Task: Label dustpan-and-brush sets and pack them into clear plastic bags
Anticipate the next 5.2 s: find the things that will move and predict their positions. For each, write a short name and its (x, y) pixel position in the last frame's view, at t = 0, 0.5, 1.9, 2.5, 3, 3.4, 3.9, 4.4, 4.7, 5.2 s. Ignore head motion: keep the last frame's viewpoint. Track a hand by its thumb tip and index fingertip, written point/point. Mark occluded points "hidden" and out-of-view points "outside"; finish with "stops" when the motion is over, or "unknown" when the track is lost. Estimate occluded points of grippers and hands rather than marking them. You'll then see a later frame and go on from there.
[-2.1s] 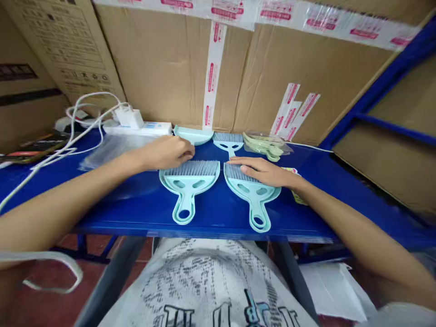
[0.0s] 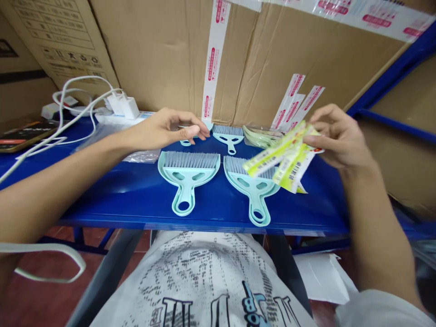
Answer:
yellow-green paper label: (276, 152) (216, 142) (197, 156) (197, 157) (198, 155) (199, 156) (199, 159) stops
yellow-green paper label: (297, 162) (234, 157) (251, 167) stops
left hand: (205, 133)/(209, 136) (208, 145)/(219, 135) (193, 161)/(200, 155) (192, 161)/(199, 152) (192, 163)/(199, 154) (191, 159)/(201, 155) (192, 162)/(203, 156) (192, 164)/(201, 157) stops
right hand: (301, 139)/(310, 124) (257, 160)/(250, 144) (257, 173)/(249, 164) (255, 172)/(249, 164) (255, 174)/(248, 164) (255, 172)/(249, 163) stops

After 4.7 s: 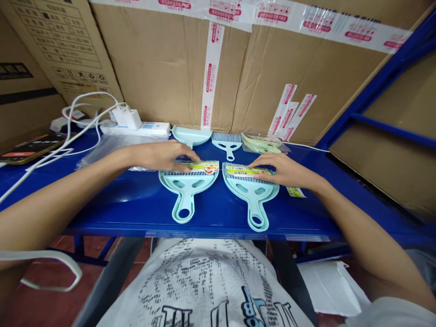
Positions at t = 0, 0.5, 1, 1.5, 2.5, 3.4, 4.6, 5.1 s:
right hand: (254, 177)/(247, 170) (254, 177)/(247, 170) (254, 177)/(248, 170) (255, 174)/(249, 168) (255, 173)/(250, 168) (254, 174)/(247, 166) (255, 192)/(241, 161) (255, 192)/(243, 161)

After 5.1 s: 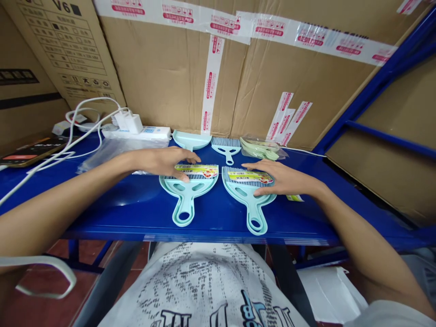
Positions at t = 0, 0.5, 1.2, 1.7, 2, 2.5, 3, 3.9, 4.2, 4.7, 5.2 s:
light blue dustpan-and-brush set: (188, 187) (188, 187) (188, 187) (188, 187) (188, 187) (188, 187) (188, 187) (195, 186) (197, 183) (228, 180) (236, 171)
yellow-green paper label: (197, 170) (197, 170) (197, 170) (198, 170) (194, 169) (194, 169) (195, 170) (199, 168) (210, 167) (238, 167) (255, 163)
yellow-green paper label: (249, 176) (249, 176) (248, 175) (249, 175) (248, 177) (245, 173) (246, 174) (248, 173) (250, 172) (246, 171) (240, 170)
left hand: (190, 180)/(199, 162) (190, 180)/(200, 163) (193, 174)/(199, 164) (193, 173)/(199, 165) (179, 142)/(180, 138) (188, 161)/(188, 157) (190, 174)/(197, 167) (171, 211)/(203, 218) (177, 196)/(199, 208) (194, 180)/(211, 197) (207, 183)/(231, 188)
right hand: (254, 196)/(242, 165) (254, 196)/(241, 165) (253, 181)/(244, 162) (253, 180)/(244, 162) (255, 175)/(247, 162) (257, 174)/(248, 163) (256, 174)/(249, 166) (257, 173)/(249, 167) (257, 172)/(250, 166) (264, 146)/(252, 153) (255, 161)/(249, 160)

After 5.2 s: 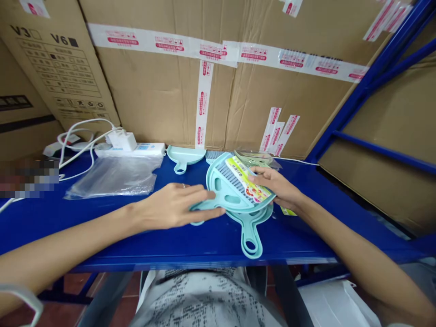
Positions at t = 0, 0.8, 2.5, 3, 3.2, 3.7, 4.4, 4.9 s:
light blue dustpan-and-brush set: (228, 189) (225, 173) (232, 164) (235, 161) (238, 157) (228, 179) (218, 204) (181, 207)
yellow-green paper label: (247, 180) (248, 174) (252, 167) (255, 165) (258, 161) (249, 176) (240, 196) (205, 198)
clear plastic bag: (116, 176) (116, 176) (120, 176) (134, 174) (164, 212) (164, 229) (174, 250) (151, 233)
left hand: (199, 203)/(223, 208) (201, 178)/(210, 169) (141, 166)/(122, 162) (152, 155)/(167, 135) (170, 196)/(186, 184) (182, 185)/(188, 186) (198, 202)/(198, 204) (195, 189)/(196, 190)
right hand: (246, 178)/(242, 175) (248, 179)/(243, 158) (250, 190)/(253, 145) (252, 183)/(258, 141) (254, 180)/(262, 138) (252, 202)/(245, 153) (253, 221)/(230, 172) (207, 222)/(200, 171)

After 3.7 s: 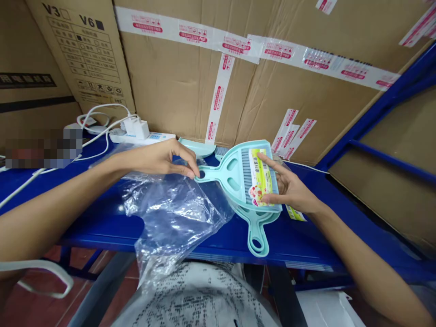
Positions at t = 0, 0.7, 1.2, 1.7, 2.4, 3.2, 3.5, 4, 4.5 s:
light blue dustpan-and-brush set: (240, 177) (229, 200) (192, 199) (224, 150) (222, 154) (224, 161) (228, 167) (224, 168) (224, 161)
yellow-green paper label: (261, 176) (252, 195) (217, 193) (242, 157) (243, 158) (243, 162) (246, 169) (244, 170) (244, 165)
clear plastic bag: (176, 218) (184, 239) (161, 220) (181, 166) (198, 149) (212, 162) (219, 169) (229, 171) (236, 167)
left hand: (196, 177)/(200, 179) (210, 196)/(209, 198) (208, 183)/(208, 184) (169, 116)/(172, 137) (188, 128)/(197, 133) (197, 144)/(209, 144) (201, 151)/(210, 150) (197, 146)/(207, 152) (196, 144)/(207, 149)
right hand: (263, 202)/(258, 153) (264, 221)/(241, 170) (218, 216)/(212, 166) (234, 173)/(254, 136) (238, 181)/(247, 134) (244, 167)/(253, 130) (254, 151)/(240, 148) (250, 158)/(251, 150) (255, 156)/(256, 154)

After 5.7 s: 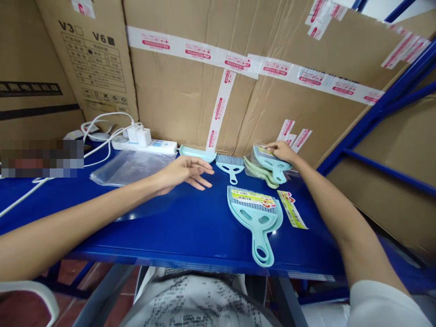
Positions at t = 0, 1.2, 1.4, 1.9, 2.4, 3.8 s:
light blue dustpan-and-brush set: (255, 216) (255, 216) (255, 217) (235, 215) (230, 215) (225, 192)
yellow-green paper label: (253, 199) (253, 199) (253, 199) (242, 200) (244, 208) (240, 195)
left hand: (210, 172)/(212, 172) (214, 177)/(211, 180) (215, 179)/(212, 182) (217, 190)/(213, 190) (210, 225)/(219, 192) (201, 191)/(210, 169)
right hand: (268, 151)/(262, 151) (271, 227)/(247, 183) (272, 241)/(242, 187) (243, 236)/(235, 185) (243, 197)/(239, 189) (246, 212)/(238, 172)

